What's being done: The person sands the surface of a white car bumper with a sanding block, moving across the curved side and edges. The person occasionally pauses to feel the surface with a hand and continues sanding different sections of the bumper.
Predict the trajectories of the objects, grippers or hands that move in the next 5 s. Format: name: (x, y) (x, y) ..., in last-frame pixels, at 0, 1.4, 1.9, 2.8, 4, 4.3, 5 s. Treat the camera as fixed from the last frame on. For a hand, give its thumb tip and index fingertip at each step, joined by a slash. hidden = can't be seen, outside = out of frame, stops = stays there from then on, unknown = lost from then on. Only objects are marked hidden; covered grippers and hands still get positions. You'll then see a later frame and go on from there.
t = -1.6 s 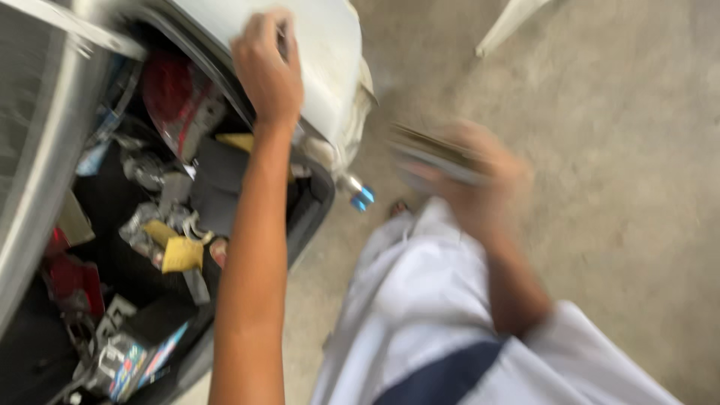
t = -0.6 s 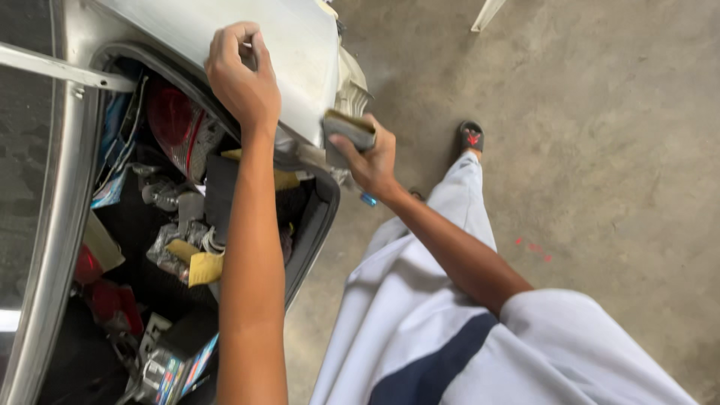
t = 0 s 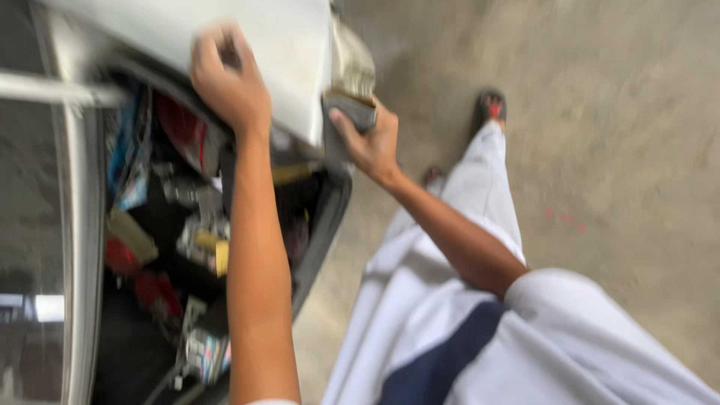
sanding block wrapped in gray sandpaper: (348, 121) (343, 124) (340, 132) (337, 154) (337, 150) (342, 158) (336, 136)
left hand: (238, 34)/(240, 38) (231, 22)/(233, 26) (231, 30)/(231, 30) (227, 30)/(227, 30) (229, 29)/(229, 22) (226, 29)/(226, 25) (218, 36)/(217, 38)
right hand: (331, 120)/(340, 105) (326, 120)/(335, 106) (325, 129)/(331, 117) (326, 140)/(335, 128) (328, 153)/(329, 142) (327, 153)/(337, 144) (320, 131)/(333, 129)

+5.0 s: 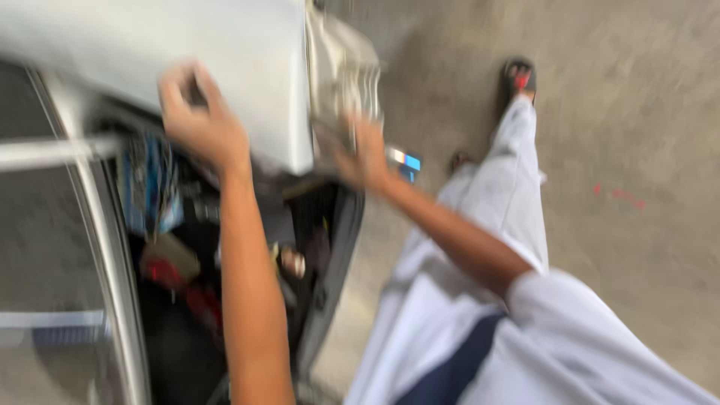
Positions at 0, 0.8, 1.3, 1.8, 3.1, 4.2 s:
sanding block wrapped in gray sandpaper: (335, 144) (326, 158) (327, 112) (322, 101) (360, 88) (330, 47)
left hand: (200, 65)/(199, 66) (203, 88)/(200, 87) (207, 103)/(203, 105) (202, 96)/(198, 103) (335, 130)/(332, 81) (246, 104)/(246, 87)
right hand: (318, 142)/(331, 138) (313, 101)/(321, 93) (311, 108)/(310, 92) (300, 25)/(303, 11) (359, 58)/(355, 42) (328, 44)/outside

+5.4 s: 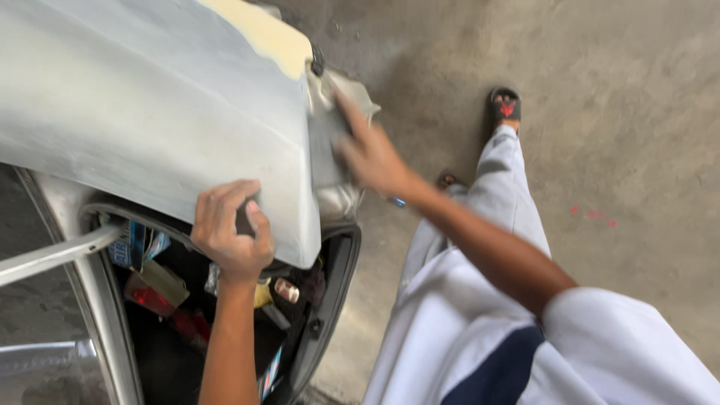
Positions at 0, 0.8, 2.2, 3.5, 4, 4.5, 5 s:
sanding block wrapped in gray sandpaper: (331, 146) (326, 154) (328, 137) (312, 141) (316, 216) (334, 211) (350, 159)
left hand: (251, 200)/(253, 182) (248, 201)/(253, 187) (244, 205)/(253, 194) (248, 220)/(256, 203) (247, 209)/(254, 195) (240, 189)/(247, 177) (238, 177)/(248, 159)
right hand: (350, 157)/(346, 108) (344, 162)/(344, 115) (328, 120)/(317, 71) (323, 147)/(304, 83) (318, 214)/(320, 158) (325, 203)/(355, 153) (346, 171)/(353, 122)

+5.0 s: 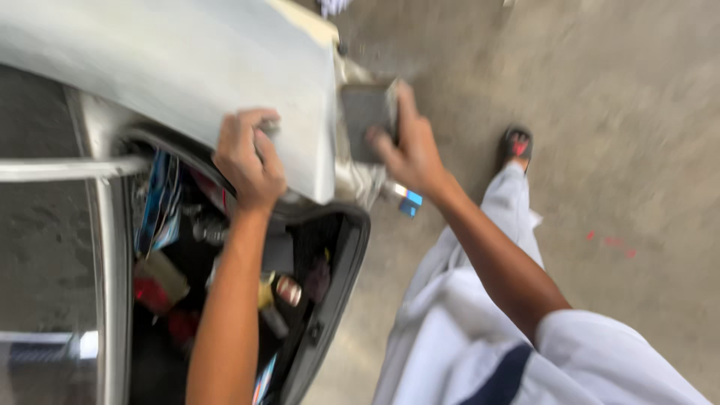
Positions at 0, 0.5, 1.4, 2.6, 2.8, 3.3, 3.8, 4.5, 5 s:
sanding block wrapped in gray sandpaper: (368, 120) (261, 52) (287, 126) (323, 117) (302, 122) (163, 71) (214, 95) (265, 68) (193, 71)
left hand: (263, 123)/(274, 110) (243, 137)/(204, 115) (309, 232)/(264, 191) (282, 208)/(256, 149) (282, 192)/(261, 145) (281, 170)/(248, 168) (293, 170)/(260, 165) (283, 172)/(250, 168) (284, 189)/(255, 182)
right hand: (363, 132)/(374, 85) (313, 77)/(301, 62) (301, 123)/(283, 122) (334, 128)/(311, 105) (313, 117)/(292, 111) (201, 85)/(183, 72) (226, 104)/(209, 99) (277, 60)/(248, 68) (197, 62)/(189, 89)

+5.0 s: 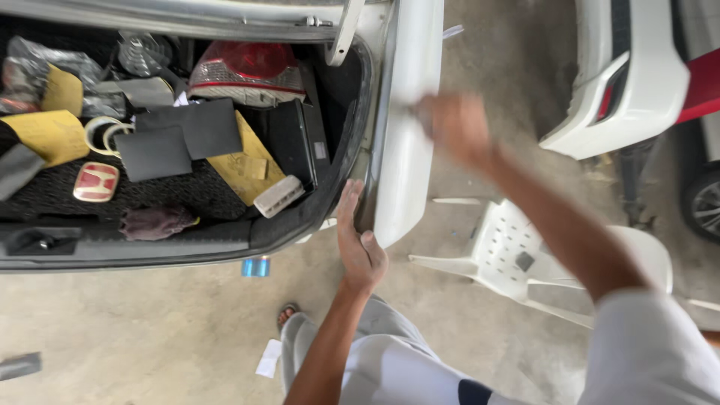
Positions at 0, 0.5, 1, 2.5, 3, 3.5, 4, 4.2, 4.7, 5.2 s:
sanding block wrapped in gray sandpaper: (414, 111) (418, 11) hidden hidden (402, 202) (394, 202) (409, 87) (363, 214) (386, 149) (378, 182)
left hand: (370, 229)/(354, 191) (369, 234)/(354, 193) (368, 241)/(353, 201) (371, 237)/(356, 202) (368, 236)/(351, 195) (367, 234)/(350, 186) (356, 220)/(343, 178) (344, 221)/(335, 177) (317, 209)/(316, 172) (297, 187)/(301, 160)
right hand: (420, 114)/(398, 106) (425, 39)/(420, 19) (421, 56)/(432, 58) (423, 89)/(416, 78) (417, 168)/(407, 167) (411, 186)/(403, 178) (400, 152)/(397, 138) (387, 176)/(380, 164) (379, 177)/(375, 166) (365, 192)/(377, 183)

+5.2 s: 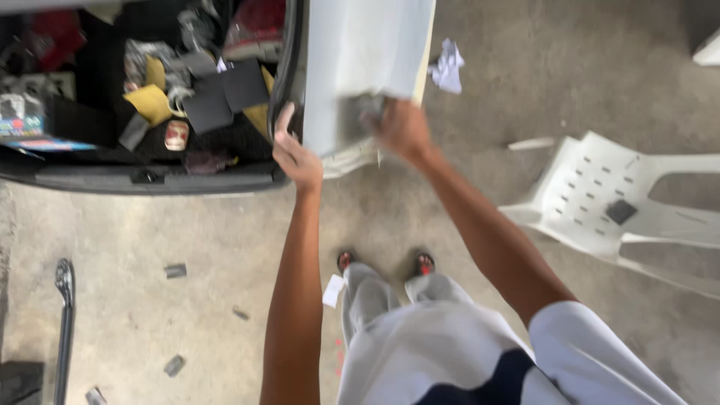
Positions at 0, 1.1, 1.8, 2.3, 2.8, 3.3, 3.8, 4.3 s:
sanding block wrapped in gray sandpaper: (369, 113) (431, 111) (409, 140) (391, 61) (465, 195) (412, 211) (372, 108) (367, 155)
left hand: (273, 120)/(286, 98) (332, 135)/(337, 105) (313, 154)/(324, 122) (284, 163)/(293, 129) (331, 151)/(304, 136) (395, 207)/(397, 191) (376, 163)/(329, 154) (372, 164)/(359, 155)
right hand: (353, 123)/(371, 115) (418, 120)/(419, 101) (419, 127)/(417, 109) (401, 91)/(397, 82) (458, 202)/(461, 187) (413, 230)/(412, 207) (390, 103)/(366, 104) (376, 134)/(362, 138)

